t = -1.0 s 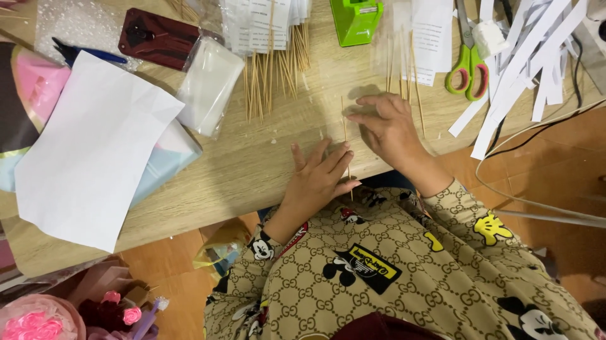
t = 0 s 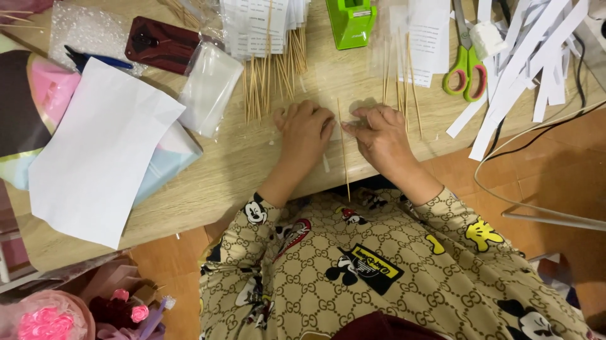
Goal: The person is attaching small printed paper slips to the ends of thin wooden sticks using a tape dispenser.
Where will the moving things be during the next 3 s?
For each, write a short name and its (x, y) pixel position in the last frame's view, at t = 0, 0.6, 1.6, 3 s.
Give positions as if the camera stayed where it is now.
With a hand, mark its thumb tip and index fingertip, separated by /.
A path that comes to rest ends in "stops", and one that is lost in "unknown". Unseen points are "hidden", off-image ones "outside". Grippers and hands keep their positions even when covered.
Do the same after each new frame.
left hand: (332, 124)/(331, 120) (337, 119)/(331, 122) (349, 144)/(339, 122) (329, 144)/(321, 114)
right hand: (353, 128)/(345, 130) (354, 128)/(345, 130) (352, 130)/(344, 129) (413, 150)/(418, 112)

